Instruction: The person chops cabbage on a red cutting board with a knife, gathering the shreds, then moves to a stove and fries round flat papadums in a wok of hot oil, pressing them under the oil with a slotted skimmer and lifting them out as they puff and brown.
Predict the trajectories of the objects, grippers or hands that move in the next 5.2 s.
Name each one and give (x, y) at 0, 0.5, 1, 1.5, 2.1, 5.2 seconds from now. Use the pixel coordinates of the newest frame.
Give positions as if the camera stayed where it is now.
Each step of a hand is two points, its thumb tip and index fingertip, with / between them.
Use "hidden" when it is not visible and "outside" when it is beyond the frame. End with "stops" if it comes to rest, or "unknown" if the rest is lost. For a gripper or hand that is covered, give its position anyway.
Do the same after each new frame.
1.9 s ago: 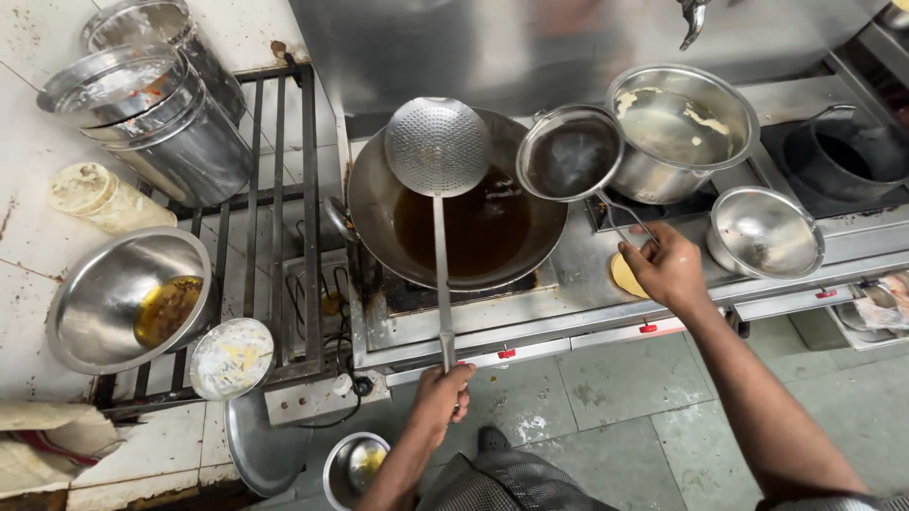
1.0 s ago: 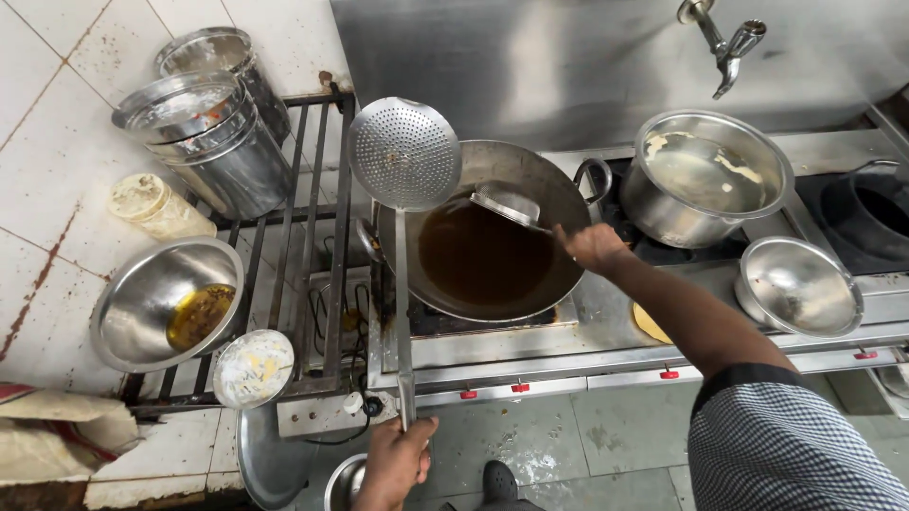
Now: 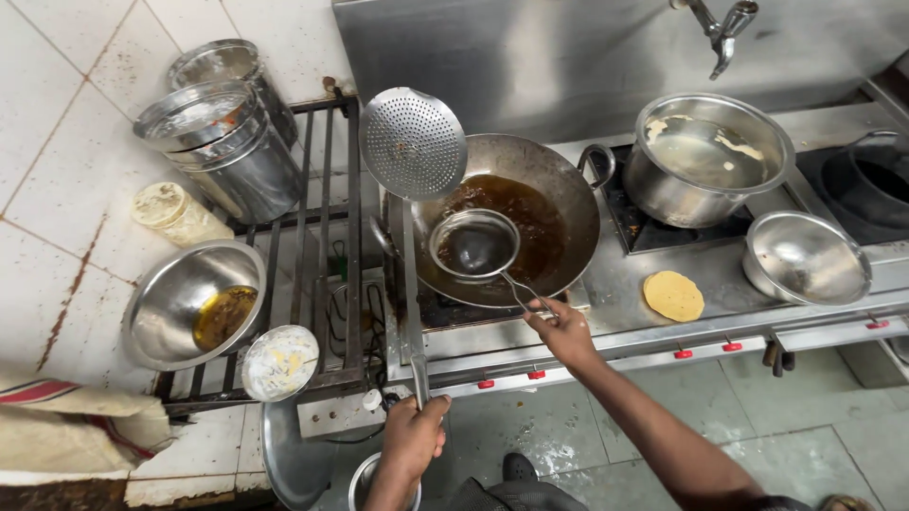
long-handled perforated steel skimmer: (412, 160) (417, 168) (409, 162) (436, 159) (453, 190) (477, 184)
wire-handled mesh strainer: (476, 247) (538, 180) (496, 209) (472, 226) (539, 250) hidden
stack of round yellow papadums: (673, 297) (673, 297) (673, 297) (673, 297) (673, 297) (669, 259)
left hand: (444, 397)/(439, 420) (438, 397)/(430, 420) (443, 396)/(442, 416) (464, 392)/(460, 410) (482, 380)/(477, 397) unknown
right hand: (525, 317)/(529, 307) (577, 239)/(571, 216) (549, 265)/(537, 242) (517, 289)/(522, 278) (552, 349)/(567, 352) (639, 292)/(678, 274)

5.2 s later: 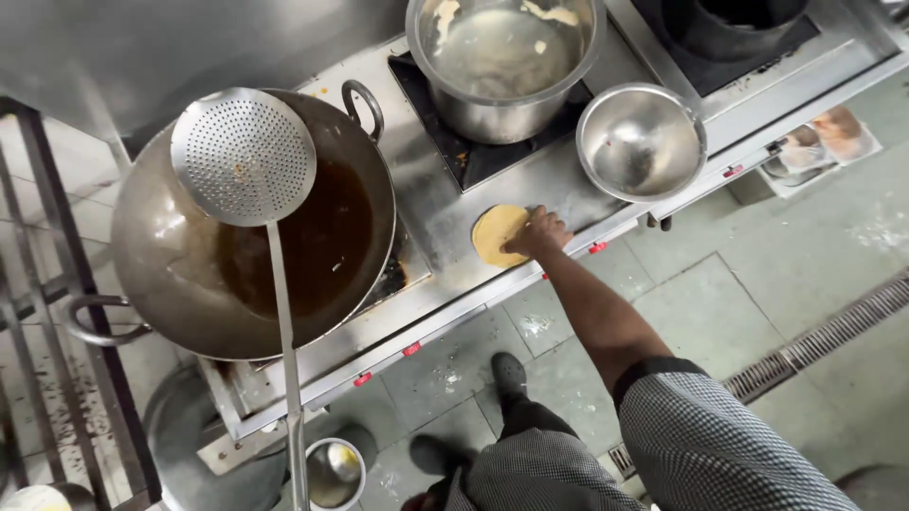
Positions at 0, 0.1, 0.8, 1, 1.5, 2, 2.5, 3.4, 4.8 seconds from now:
stack of round yellow papadums: (501, 234) (504, 239) (407, 412) (387, 422) (358, 423) (348, 432) (327, 428) (297, 456) (263, 483)
right hand: (502, 250)/(541, 211) (506, 256)/(537, 220) (425, 394)/(412, 348) (408, 403)/(393, 364) (365, 390)/(357, 356) (352, 353)/(345, 337) (345, 371)/(337, 351) (310, 459)/(298, 425) (309, 465)/(318, 444)

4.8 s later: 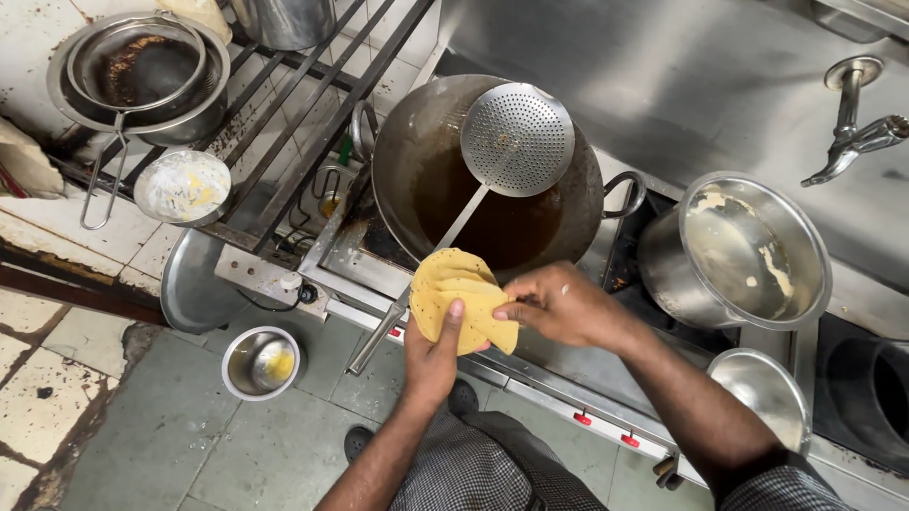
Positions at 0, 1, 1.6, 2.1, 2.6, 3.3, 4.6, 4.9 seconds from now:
stack of round yellow papadums: (449, 288) (381, 393) (397, 381) (392, 378) (402, 376) (398, 384) (399, 379) (398, 375)
single yellow papadum: (480, 314) (500, 226) (501, 250) (508, 228) (512, 229) (506, 220) (492, 229) (485, 253)
left hand: (451, 302)/(456, 285) (347, 399)/(357, 371) (368, 385)/(374, 363) (367, 381)/(375, 359) (374, 379)/(383, 357) (370, 388)/(380, 365) (374, 385)/(382, 363) (373, 380)/(381, 359)
right hand: (497, 315)/(497, 309) (523, 231)/(524, 234) (510, 256)/(499, 238) (521, 238)/(517, 209) (522, 242)/(515, 202) (530, 217)/(519, 217) (518, 226)/(514, 229) (507, 255)/(506, 251)

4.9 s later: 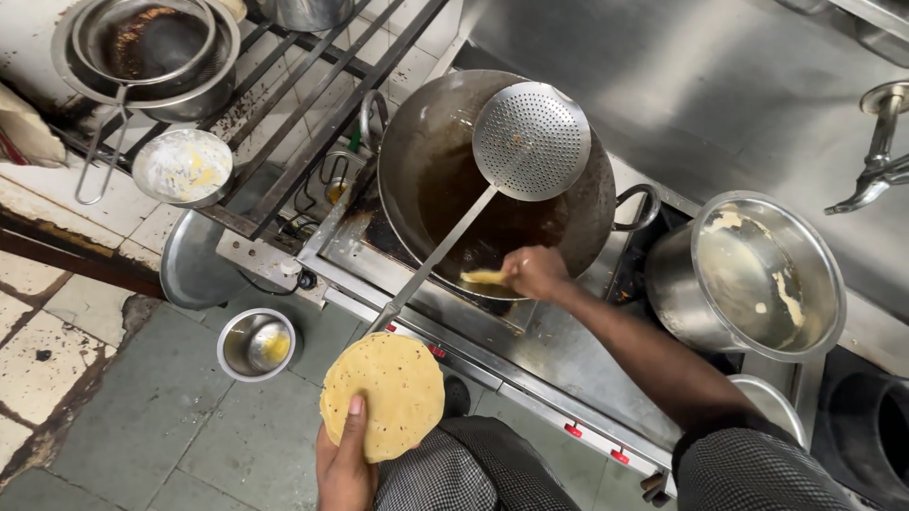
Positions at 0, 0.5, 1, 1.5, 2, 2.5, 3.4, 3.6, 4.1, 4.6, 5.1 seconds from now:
stack of round yellow papadums: (382, 396) (386, 399) (403, 345) (386, 343) (345, 349) (352, 339) (400, 355) (401, 360) (394, 369) (395, 371) (383, 383)
single yellow papadum: (484, 277) (533, 163) (533, 155) stops
single yellow papadum: hidden hidden hidden hidden (239, 459) (329, 431) (506, 253) (502, 253) (503, 256) (505, 282) (510, 241)
left hand: (355, 399)/(367, 377) (356, 409)/(366, 384) (373, 366)/(389, 342) (358, 358)/(377, 343) (334, 355)/(352, 326) (367, 364)/(363, 341) (345, 366)/(376, 335) (357, 370)/(379, 338) (360, 376)/(377, 348) (362, 378)/(379, 352) (350, 393)/(362, 361)
right hand: (507, 279)/(507, 274) (547, 181)/(549, 173) (422, 317)/(420, 293) (404, 327)/(407, 299) (371, 392)/(376, 346) (391, 387)/(391, 368) (520, 250)/(521, 245) (519, 256)/(516, 256) (523, 258)/(518, 261) (516, 282)/(510, 275) (533, 238)/(526, 235)

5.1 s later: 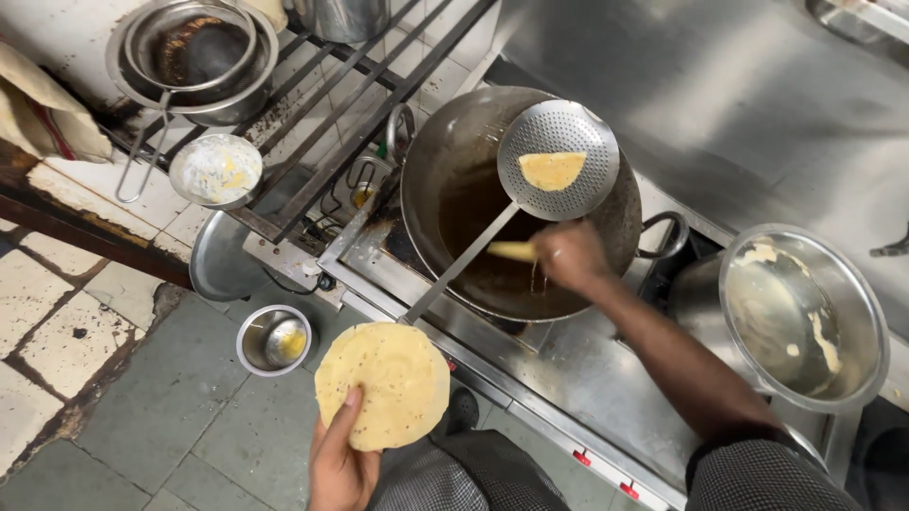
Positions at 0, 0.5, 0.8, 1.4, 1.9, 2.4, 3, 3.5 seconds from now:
stack of round yellow papadums: (382, 385) (395, 339) (415, 335) (409, 336) (396, 332) (407, 335) (399, 337) (406, 340)
single yellow papadum: (513, 251) (502, 196) stops
left hand: (349, 393)/(364, 361) (368, 360)/(380, 342) (378, 351)/(402, 334) (376, 351)/(402, 338) (374, 360)/(397, 333) (394, 350)/(419, 339) (407, 356)/(415, 337) (405, 368)/(428, 347)
right hand: (542, 249)/(536, 246) (465, 278)/(455, 262) (453, 318)/(446, 305) (435, 334)/(444, 291) (410, 364)/(417, 342) (402, 390)/(427, 342) (430, 386)/(435, 360) (445, 371)/(444, 349)

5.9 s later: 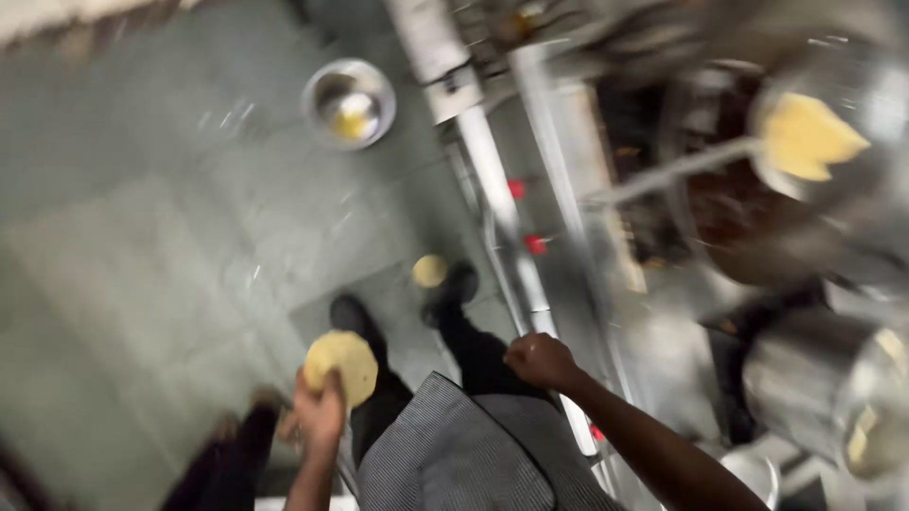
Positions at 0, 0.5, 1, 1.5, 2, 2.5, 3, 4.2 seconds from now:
stack of round yellow papadums: (341, 368) (316, 400) (309, 403) (302, 407) (388, 316) (523, 443) (742, 460) (791, 367)
single yellow papadum: (429, 270) (429, 270) (443, 170) (398, 188) (402, 365) hidden hidden hidden
left hand: (330, 374)/(318, 368) (309, 416)/(300, 414) unknown
right hand: (504, 365)/(510, 366) (457, 290)/(465, 296) (452, 171)/(498, 166) (429, 187)/(432, 186) (469, 305)/(465, 296) (565, 454)/(586, 407) (748, 483)/(778, 473) (822, 370)/(825, 366)

